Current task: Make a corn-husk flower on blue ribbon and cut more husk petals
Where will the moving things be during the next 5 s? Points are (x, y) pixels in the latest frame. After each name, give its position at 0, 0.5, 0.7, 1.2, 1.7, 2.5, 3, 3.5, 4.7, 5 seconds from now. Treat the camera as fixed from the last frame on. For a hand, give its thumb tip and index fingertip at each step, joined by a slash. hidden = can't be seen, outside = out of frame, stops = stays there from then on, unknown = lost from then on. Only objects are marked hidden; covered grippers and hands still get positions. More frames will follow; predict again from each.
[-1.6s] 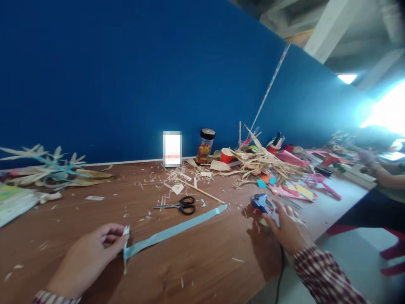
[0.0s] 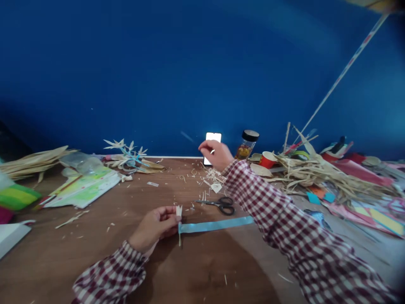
corn-husk flower with blue ribbon: (181, 226) (180, 220) (179, 215) (182, 208) (182, 208) (183, 208) (184, 208) (183, 208) (189, 211) (189, 209)
thin wire stem: (188, 138) (194, 194) (197, 222) (192, 227) (192, 227) (191, 230) (191, 231) hidden (202, 252) (202, 249)
left hand: (182, 216)/(180, 211) (182, 211)/(177, 208) (181, 207)/(177, 205) (181, 203)/(178, 197) (181, 203)/(179, 197) (182, 205)/(178, 196) (184, 207)/(179, 197) (185, 206)/(180, 195) (192, 210)/(186, 198) (193, 208)/(187, 196)
right hand: (204, 149)/(200, 150) (216, 210)/(216, 215) (201, 233)/(200, 238) (199, 235)/(195, 239) (198, 235)/(195, 240) (198, 238)/(194, 242) (198, 238)/(195, 242) (203, 220)/(200, 219) (191, 218)/(191, 216) (192, 216)/(192, 216)

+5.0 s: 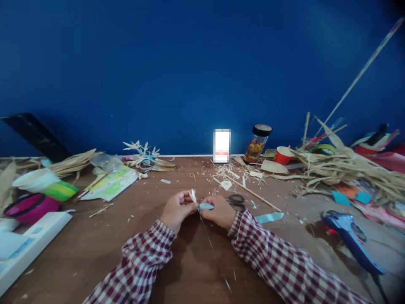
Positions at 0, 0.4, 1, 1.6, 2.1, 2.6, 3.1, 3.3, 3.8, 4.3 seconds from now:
thin wire stem: (211, 243) (213, 247) (214, 249) (214, 250) (215, 250) (216, 243) (215, 250) (214, 249) (216, 250) (217, 243)
left hand: (201, 204)/(196, 193) (205, 202)/(201, 191) (205, 202)/(200, 194) (206, 202)/(201, 194) (207, 200)/(204, 194) (204, 201)/(202, 195) (208, 203)/(204, 197) (208, 204)/(204, 197) (209, 204)/(203, 197) (206, 198)/(206, 194)
right hand: (202, 212)/(202, 211) (204, 204)/(204, 209) (204, 205)/(205, 210) (203, 208)/(204, 210) (204, 208)/(206, 210) (207, 201)/(211, 210) (209, 200)/(212, 209) (208, 202)/(211, 210) (204, 208)/(206, 210) (206, 207)/(208, 208)

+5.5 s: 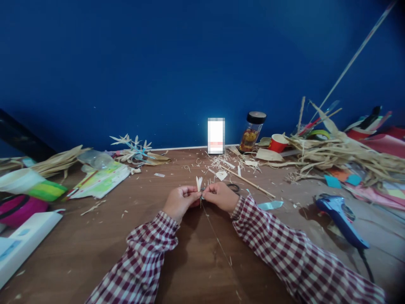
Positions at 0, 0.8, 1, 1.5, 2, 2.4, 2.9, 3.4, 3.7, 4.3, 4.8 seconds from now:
corn-husk flower with blue ribbon: (201, 193) (198, 194) (198, 193) (197, 194) (178, 187) (175, 189) (177, 192) (186, 186) (187, 185) (187, 183) (192, 182)
thin wire stem: (215, 234) (223, 249) (217, 229) (214, 228) (178, 255) (170, 261) (171, 263) (200, 248) (207, 244) (206, 227) (208, 234)
left hand: (204, 194)/(200, 191) (203, 194)/(202, 188) (199, 191)/(201, 192) (202, 199)/(199, 193) (175, 192)/(173, 186) (171, 194)/(166, 188) (173, 193)/(170, 188) (185, 187)/(183, 181) (184, 182)/(185, 181) (186, 182)/(185, 179) (192, 179)/(189, 178)
right hand: (203, 195)/(205, 200) (202, 195)/(205, 201) (202, 193)/(204, 200) (201, 194)/(203, 201) (224, 184)/(229, 190) (243, 174)/(247, 178) (240, 168)/(241, 170) (187, 196)/(187, 203) (188, 197)/(189, 201) (196, 183)/(195, 178) (195, 185)/(193, 180)

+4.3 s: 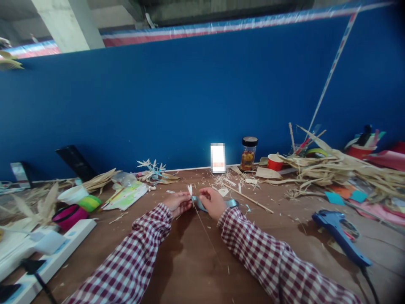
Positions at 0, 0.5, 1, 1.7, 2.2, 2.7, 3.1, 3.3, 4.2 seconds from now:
corn-husk flower with blue ribbon: (193, 198) (197, 197) (187, 199) (182, 188) (177, 181) (182, 184) (185, 186) stops
thin wire stem: (206, 235) (207, 239) (192, 244) (184, 226) (165, 215) (173, 209) (178, 205) stops
left hand: (192, 196)/(191, 194) (196, 194)/(194, 193) (185, 195)/(184, 193) (178, 186)/(178, 182) (175, 180)/(176, 177) unknown
right hand: (200, 197)/(199, 193) (199, 199)/(198, 195) (246, 170)/(244, 169) (222, 210)/(218, 205) (234, 203)/(230, 198) (228, 206)/(224, 201) (227, 209)/(222, 205) (227, 209)/(222, 206) (209, 246)/(203, 239)

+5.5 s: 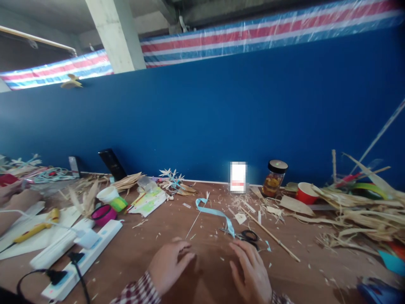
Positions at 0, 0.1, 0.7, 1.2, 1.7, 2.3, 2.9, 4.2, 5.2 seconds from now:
corn-husk flower with blue ribbon: (202, 203) (202, 203) (202, 203) (201, 203) (205, 204) (216, 208) (217, 222) (213, 229) (215, 233)
thin wire stem: (193, 225) (193, 225) (194, 219) (196, 218) (198, 219) (200, 230) (202, 249) hidden hidden
left hand: (192, 250)/(192, 250) (191, 237)/(191, 233) (191, 225)/(189, 227) (188, 224)/(189, 226) (185, 222)/(187, 224) (192, 247)/(186, 255) (192, 271)/(185, 277) (211, 236)/(209, 240) (214, 239)/(212, 242)
right hand: (235, 262)/(230, 245) (235, 262)/(230, 245) (234, 260)/(229, 243) (234, 263)/(227, 244) (234, 263)/(227, 246) (239, 224)/(234, 214) (219, 221)/(217, 227) (211, 229)/(211, 236) (216, 227)/(211, 234)

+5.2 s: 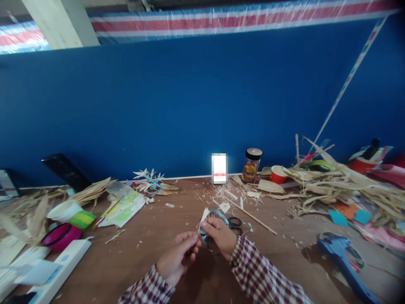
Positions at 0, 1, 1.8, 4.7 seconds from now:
corn-husk flower with blue ribbon: (201, 228) (202, 229) (195, 227) (179, 189)
left hand: (200, 235)/(199, 238) (203, 235)/(200, 240) (194, 233)/(191, 236) (163, 207)/(159, 210)

